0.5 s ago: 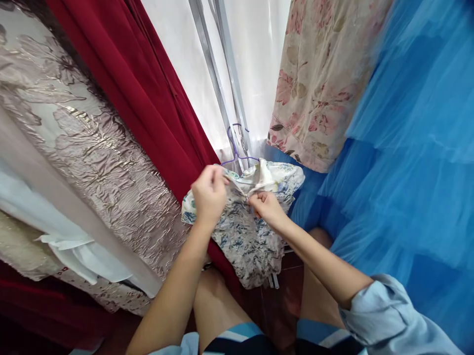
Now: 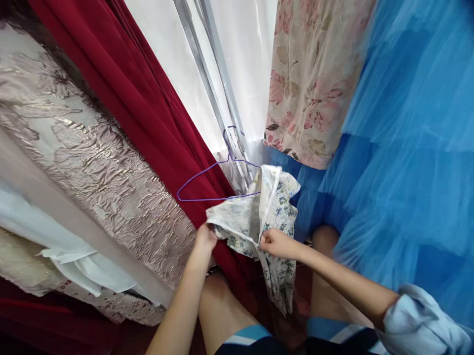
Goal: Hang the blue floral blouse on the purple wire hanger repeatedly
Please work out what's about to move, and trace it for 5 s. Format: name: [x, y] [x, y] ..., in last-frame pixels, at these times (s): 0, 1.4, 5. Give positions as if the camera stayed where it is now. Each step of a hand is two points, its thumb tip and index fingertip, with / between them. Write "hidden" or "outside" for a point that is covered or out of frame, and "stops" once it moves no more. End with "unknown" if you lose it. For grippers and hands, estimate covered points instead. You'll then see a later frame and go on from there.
blue floral blouse: [263, 229] [236, 236] [255, 235]
left hand: [212, 212]/[214, 212] [184, 199]/[194, 198] [232, 253]/[243, 245]
right hand: [263, 247]/[266, 250] [266, 203]/[267, 206] [273, 264]/[271, 272]

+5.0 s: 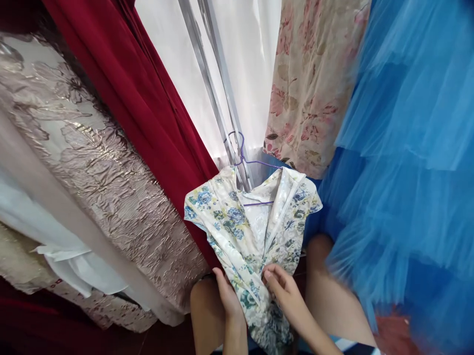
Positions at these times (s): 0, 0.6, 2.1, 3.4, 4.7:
blue floral blouse: [250, 242] [250, 241] [248, 225] [262, 233] [277, 282]
left hand: [226, 259]/[238, 251] [254, 276]/[247, 261] [281, 292]/[285, 297] [204, 208]/[204, 214] [246, 270]/[244, 274]
right hand: [266, 272]/[263, 279] [272, 267]/[273, 263] [252, 174]/[256, 179] [268, 254]/[265, 257] [297, 243]/[298, 247]

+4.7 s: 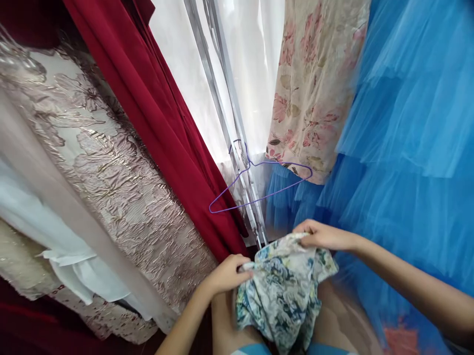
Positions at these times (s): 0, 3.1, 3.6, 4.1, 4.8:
blue floral blouse: [283, 288] [236, 250] [242, 250] [238, 250] [245, 240]
right hand: [303, 247]/[304, 251] [265, 274]/[270, 273] [264, 276]/[263, 278] [266, 278]/[263, 277] [269, 284]/[269, 290]

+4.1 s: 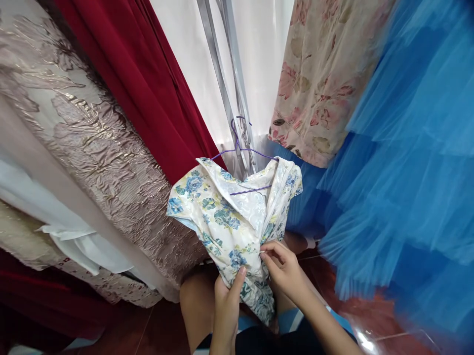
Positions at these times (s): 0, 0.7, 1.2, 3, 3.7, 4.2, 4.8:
blue floral blouse: [237, 229] [244, 220] [244, 213] [265, 214] [276, 260] [266, 243] [240, 217]
left hand: [246, 266]/[240, 253] [264, 266]/[265, 269] [273, 279]/[271, 291] [215, 199]/[215, 203] [270, 223]/[275, 219] [205, 234]/[211, 238] [190, 175]/[198, 173]
right hand: [264, 254]/[260, 254] [266, 260]/[266, 265] [257, 187]/[259, 190] [270, 237]/[271, 240] [278, 235]/[266, 232] [293, 186]/[294, 185] [267, 187]/[271, 195]

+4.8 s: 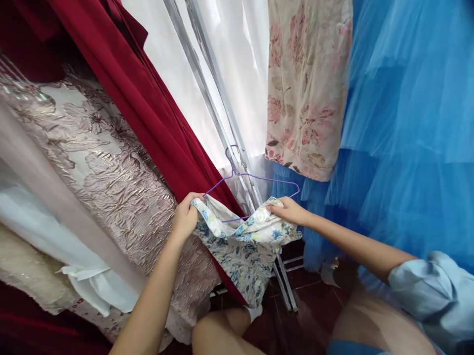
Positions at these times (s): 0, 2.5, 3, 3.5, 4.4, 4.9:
blue floral blouse: [246, 242] [242, 244] [242, 257] [273, 256] [259, 238] [262, 233]
purple wire hanger: [238, 189] hidden hidden [258, 170] stops
right hand: [269, 208]/[275, 215] [294, 287]/[282, 276] [293, 282]/[288, 273] [302, 267]/[294, 263] [286, 269]/[288, 271] [297, 278]/[295, 284]

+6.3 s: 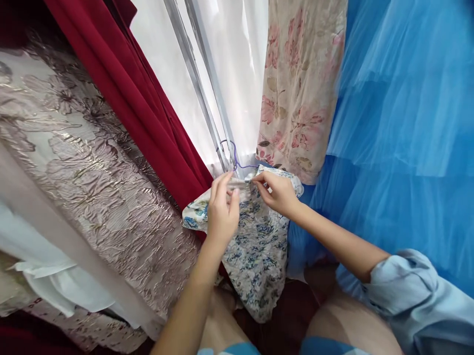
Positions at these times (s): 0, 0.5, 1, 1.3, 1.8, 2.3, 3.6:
blue floral blouse: [252, 235] [253, 232] [253, 236] [245, 220] [259, 221] [258, 232] [261, 224]
left hand: [238, 190]/[238, 175] [241, 178]/[242, 184] [229, 172]/[232, 177] [181, 181]/[183, 182] [195, 215]/[198, 221] [213, 235]/[217, 245] [267, 254]/[275, 245]
right hand: [258, 184]/[254, 184] [251, 187]/[249, 190] [244, 198]/[249, 204] [265, 229]/[268, 233] [278, 249]/[281, 249] [275, 250]/[277, 251] [247, 223]/[254, 240]

